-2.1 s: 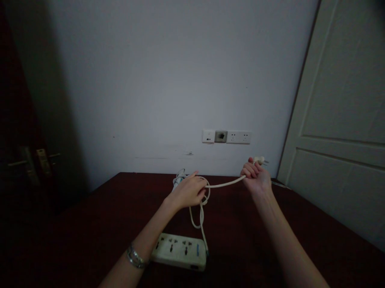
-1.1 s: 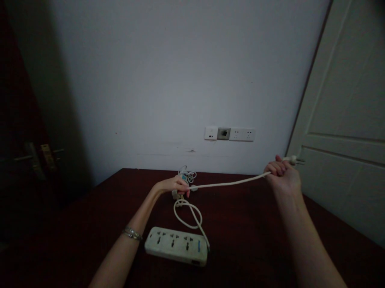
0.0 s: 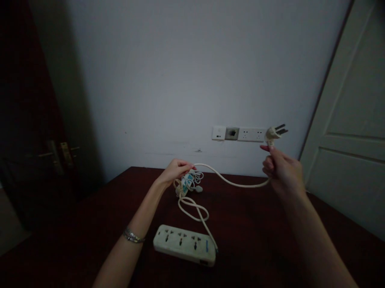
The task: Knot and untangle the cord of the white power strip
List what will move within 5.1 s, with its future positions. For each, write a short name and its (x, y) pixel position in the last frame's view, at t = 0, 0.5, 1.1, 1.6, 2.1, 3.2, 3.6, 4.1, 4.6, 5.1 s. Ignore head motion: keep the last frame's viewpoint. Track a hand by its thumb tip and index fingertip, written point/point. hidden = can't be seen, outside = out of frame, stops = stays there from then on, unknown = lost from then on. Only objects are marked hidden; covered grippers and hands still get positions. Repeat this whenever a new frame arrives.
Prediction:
white power strip with thick cord and plug: (185, 245) (183, 245) (183, 245) (186, 244) (185, 243) (187, 235) stops
left hand: (196, 166)/(196, 171) (204, 170)/(204, 172) (201, 169)/(201, 172) (211, 187)/(210, 176) (207, 183)/(202, 191) (208, 194)/(210, 182) (208, 185)/(210, 174) (207, 183)/(204, 177) (206, 184)/(205, 176) (201, 187)/(207, 179)
right hand: (269, 146)/(261, 148) (219, 165)/(222, 171) (227, 162)/(227, 164) (264, 151)/(262, 152) (277, 153)/(278, 155) (277, 150)/(278, 154) (271, 149)/(272, 155) (254, 164)/(253, 164) (256, 169)/(254, 167) (253, 159)/(247, 163)

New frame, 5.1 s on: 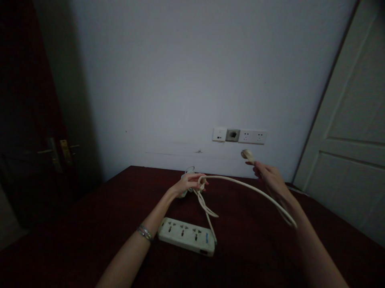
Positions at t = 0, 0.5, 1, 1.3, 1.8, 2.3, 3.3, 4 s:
left hand: (201, 188)/(207, 180) (203, 187)/(208, 176) (203, 190)/(208, 177) (205, 190)/(211, 178) (202, 187)/(211, 178) (202, 188)/(211, 178) (212, 183)/(216, 181) (213, 184)/(214, 184)
right hand: (254, 162)/(248, 166) (218, 187)/(219, 194) (216, 192)/(215, 197) (216, 193)/(215, 198) (216, 195)/(218, 202) (216, 193)/(217, 198) (216, 173)/(214, 180) (224, 185)/(219, 187)

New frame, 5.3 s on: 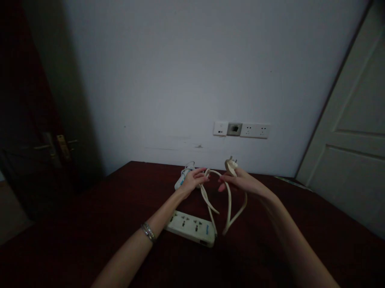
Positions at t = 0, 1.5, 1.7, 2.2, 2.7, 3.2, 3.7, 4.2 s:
white power strip with thick cord and plug: (190, 228) (190, 229) (190, 225) (188, 221) stops
left hand: (210, 179)/(208, 170) (220, 189)/(221, 170) (214, 182)/(212, 167) (210, 180)/(208, 164) (214, 190)/(217, 171) (216, 188)/(215, 170) (208, 180)/(205, 165) (207, 183)/(206, 167)
right hand: (219, 177)/(221, 188) (219, 175)/(226, 184) (222, 177)/(220, 187) (231, 171)/(230, 178) (225, 180)/(227, 185) (221, 178)/(224, 193) (215, 195)/(219, 195) (234, 181)/(234, 185)

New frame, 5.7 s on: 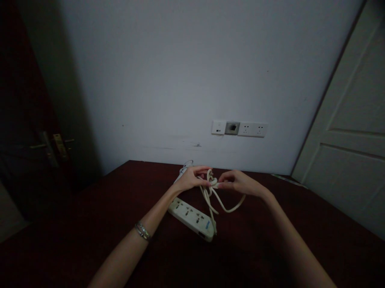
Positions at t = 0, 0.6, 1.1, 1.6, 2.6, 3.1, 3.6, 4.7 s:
left hand: (211, 186)/(213, 169) (214, 189)/(214, 170) (214, 181)/(213, 173) (211, 171)/(210, 169) (158, 130)/(164, 129) (73, 118)/(93, 116) (172, 136)/(183, 137) (197, 176)/(195, 175)
right hand: (218, 186)/(219, 188) (216, 182)/(215, 183) (212, 176)/(211, 176) (215, 183)/(210, 180) (227, 193)/(218, 188) (226, 199)/(224, 196) (218, 172)/(217, 175) (266, 148)/(268, 151)

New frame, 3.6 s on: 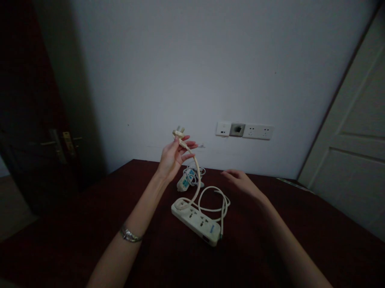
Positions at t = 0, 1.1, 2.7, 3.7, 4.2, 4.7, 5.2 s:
left hand: (179, 137)/(189, 137) (201, 177)/(199, 175) (203, 180)/(205, 184) (206, 180)/(206, 184) (205, 179)/(206, 183) (206, 179)/(207, 183) (205, 181)/(205, 186)
right hand: (223, 173)/(221, 177) (274, 151)/(275, 155) unknown

